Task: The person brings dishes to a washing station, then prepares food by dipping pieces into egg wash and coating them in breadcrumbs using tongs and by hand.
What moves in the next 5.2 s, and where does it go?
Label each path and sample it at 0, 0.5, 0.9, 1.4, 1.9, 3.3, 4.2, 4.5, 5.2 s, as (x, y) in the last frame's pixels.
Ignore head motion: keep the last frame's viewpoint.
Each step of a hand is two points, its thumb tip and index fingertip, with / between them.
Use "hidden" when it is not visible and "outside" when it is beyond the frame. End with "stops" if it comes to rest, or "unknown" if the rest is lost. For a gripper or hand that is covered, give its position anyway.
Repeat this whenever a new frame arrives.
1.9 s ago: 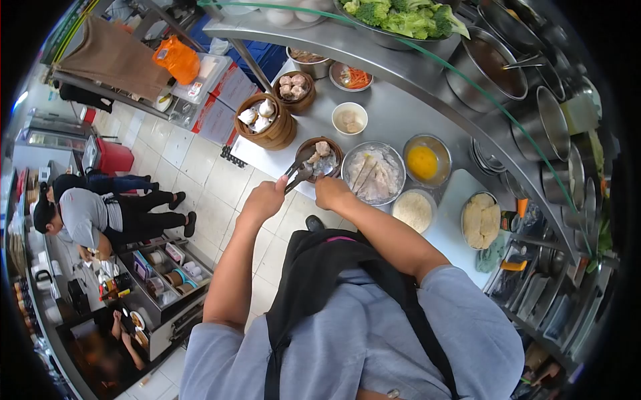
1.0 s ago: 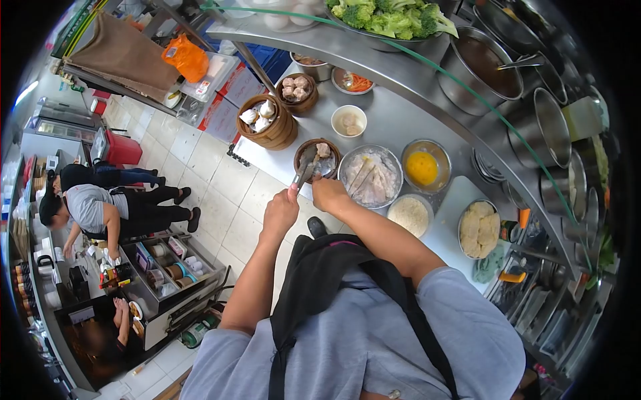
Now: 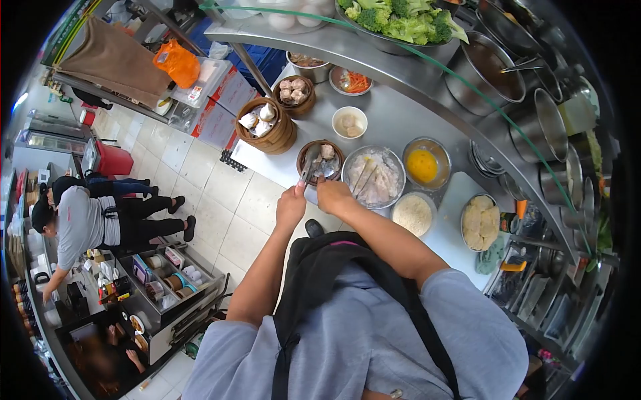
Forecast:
large metal serving tongs: (304, 172) (301, 173) (303, 169) (323, 131) (298, 164) (312, 170) (292, 159) (287, 168) (404, 201)
steamed dumpling: hidden hidden (312, 162) (340, 118) (345, 123) hidden hidden hidden hidden
left hand: (301, 181)/(300, 193) (292, 189)/(292, 197) (290, 185)/(291, 202) (307, 144)/(303, 161) (284, 167)/(271, 187) (298, 178)/(296, 196) (276, 175)/(285, 185) (279, 196)/(291, 203) (313, 170)/(299, 162)
right hand: (324, 196)/(325, 176) (325, 196)/(325, 175) (329, 186)/(328, 177) (338, 174)/(341, 175) (332, 192)/(328, 181) (322, 197)/(321, 176) (372, 161)/(376, 153) (345, 139)/(349, 131) (391, 191)/(379, 192)

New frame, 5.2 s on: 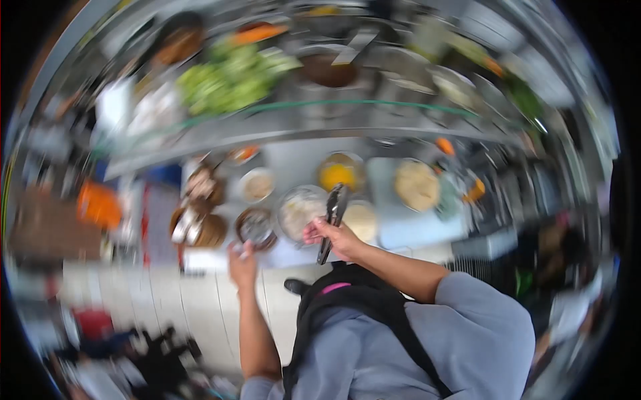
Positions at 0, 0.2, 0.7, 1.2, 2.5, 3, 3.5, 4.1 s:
large metal serving tongs: (333, 220) (450, 218) (533, 149) (514, 99) hidden hidden hidden hidden
foil-lined bamboo steamer basket: (256, 228) (250, 236) hidden hidden (289, 343) (359, 386) (467, 349) (528, 367)
white paper cup: (257, 185) (257, 185) (257, 185) (257, 185) (257, 185) (246, 253) (240, 325) outside
left hand: (251, 243)/(237, 243) (242, 246)/(235, 246) (338, 241)/(323, 231) (363, 224)/(344, 220) (296, 357)/(293, 355) (373, 393)/(367, 395) (477, 344)/(476, 345) (531, 363)/(531, 359)
right hand: (316, 220)/(308, 227) (442, 208)/(430, 212) (544, 149)/(540, 149) (521, 94)/(516, 96) (334, 208)/(329, 191) (254, 186)/(251, 177) (256, 308)/(242, 302) outside

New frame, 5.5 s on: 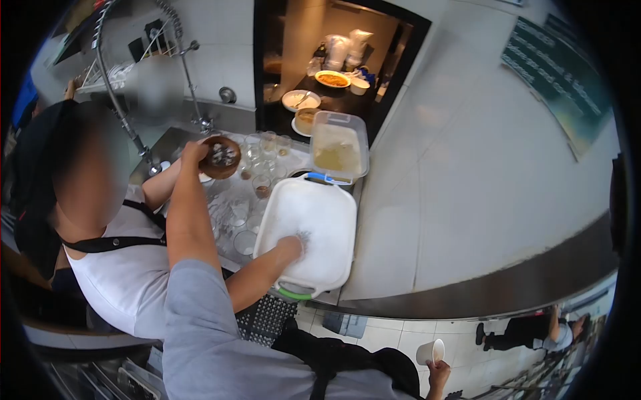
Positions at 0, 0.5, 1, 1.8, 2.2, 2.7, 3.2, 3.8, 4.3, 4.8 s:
white paper cup: (432, 353) (445, 356) (469, 373) (503, 370) (510, 350) (533, 298) (535, 297) (535, 297) hidden hidden
left hand: (205, 147)/(199, 149) (195, 120)/(192, 111) (501, 376)/(496, 377) (509, 363)/(507, 363) (516, 345)/(515, 343) (538, 299)/(536, 299) (523, 344)/(520, 344) (501, 364)/(496, 361) (468, 398)/(464, 398) outside
right hand: (429, 363)/(433, 369) (441, 366)/(445, 372) (466, 383)/(466, 383) (504, 377)/(505, 378) (517, 376)/(518, 374) (511, 378)/(510, 379) (492, 393)/(490, 393) (474, 396)/(473, 395) (447, 394)/(445, 391) (398, 386)/(394, 380)

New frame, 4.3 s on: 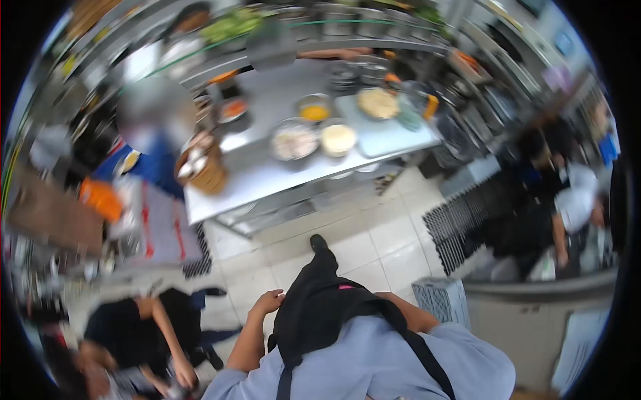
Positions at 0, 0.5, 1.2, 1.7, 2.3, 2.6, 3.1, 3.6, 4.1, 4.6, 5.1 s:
green cloth: (409, 114) (409, 114) (406, 115) (378, 149) (357, 127) (365, 146) (408, 124) (413, 130) stops
small metal tongs: (288, 146) (288, 146) (288, 146) (288, 146) (288, 146) (288, 146) (288, 146) (277, 137) (292, 131) (291, 115) (313, 113)
piece of raw fillet: hidden hidden hidden hidden hidden hidden hidden hidden (305, 134) (315, 119) (324, 105)
left hand: (285, 295)/(284, 291) (402, 163)/(403, 161) (373, 229)/(363, 234) (379, 237)/(368, 243) (364, 240)/(354, 244) (363, 238)/(354, 241) (321, 141)/(316, 149) (273, 137)/(267, 135) (288, 128)/(288, 125) (284, 107)/(282, 107) (313, 109)/(306, 109)
right hand: (364, 291)/(363, 294) (430, 270)/(438, 273) (408, 118)/(404, 113) (387, 141)/(381, 139) (360, 132)/(352, 124) (379, 143)/(379, 144) (411, 118)/(412, 113) (417, 209)/(407, 216) (429, 167)/(423, 174) (430, 213)/(426, 219) (434, 186)/(430, 190)

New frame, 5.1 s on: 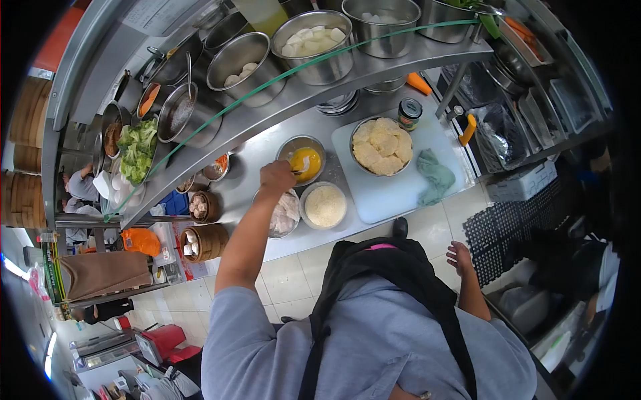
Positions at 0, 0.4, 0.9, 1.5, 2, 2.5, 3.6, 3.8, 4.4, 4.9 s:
small metal tongs: (295, 172) (293, 172) (291, 163) (296, 174) (268, 162) (261, 166) (306, 217) (307, 220) stops
piece of raw fillet: (306, 163) (302, 171) (301, 163) (305, 169) (282, 154) (274, 157) (319, 208) (320, 211) (319, 213) (320, 216)
left hand: (290, 173)/(284, 172) (288, 168)/(287, 173) (282, 163)/(272, 166) (294, 177)/(286, 176) (261, 170)/(257, 171) (254, 176)/(252, 175) (299, 226)/(292, 233) (297, 228)/(292, 236) (299, 224)/(301, 241) (297, 223)/(300, 242)
right hand: (454, 244)/(451, 242) (458, 252)/(450, 252) (423, 258)/(425, 267) (419, 247)/(424, 260) (437, 266)/(437, 268) (442, 253)/(440, 254) (382, 221)/(381, 221) (334, 214)/(336, 211) (325, 196)/(322, 190) (320, 203)/(313, 200)

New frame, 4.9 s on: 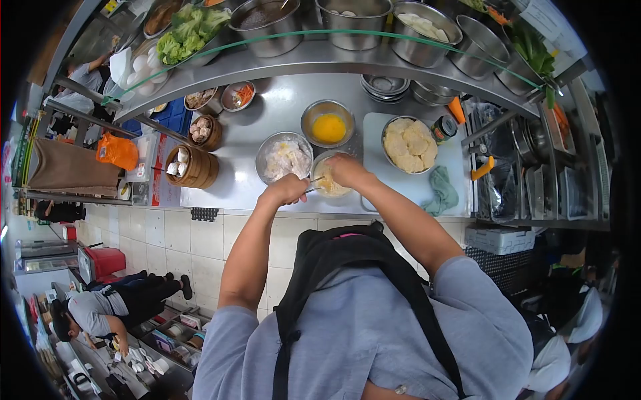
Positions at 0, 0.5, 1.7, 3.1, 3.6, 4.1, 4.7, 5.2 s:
small metal tongs: (314, 184) (276, 180) (263, 195) (271, 191) stops
left hand: (310, 179)/(303, 200) (268, 181)/(268, 201) (256, 195)/(265, 209) (264, 197)/(271, 210) stops
right hand: (334, 171)/(327, 166) (340, 173)/(338, 167) (330, 178)/(332, 175) (326, 181)/(329, 180) (332, 182)/(330, 172) (324, 183)/(327, 179) (334, 171)/(334, 167) (331, 183)/(329, 173)

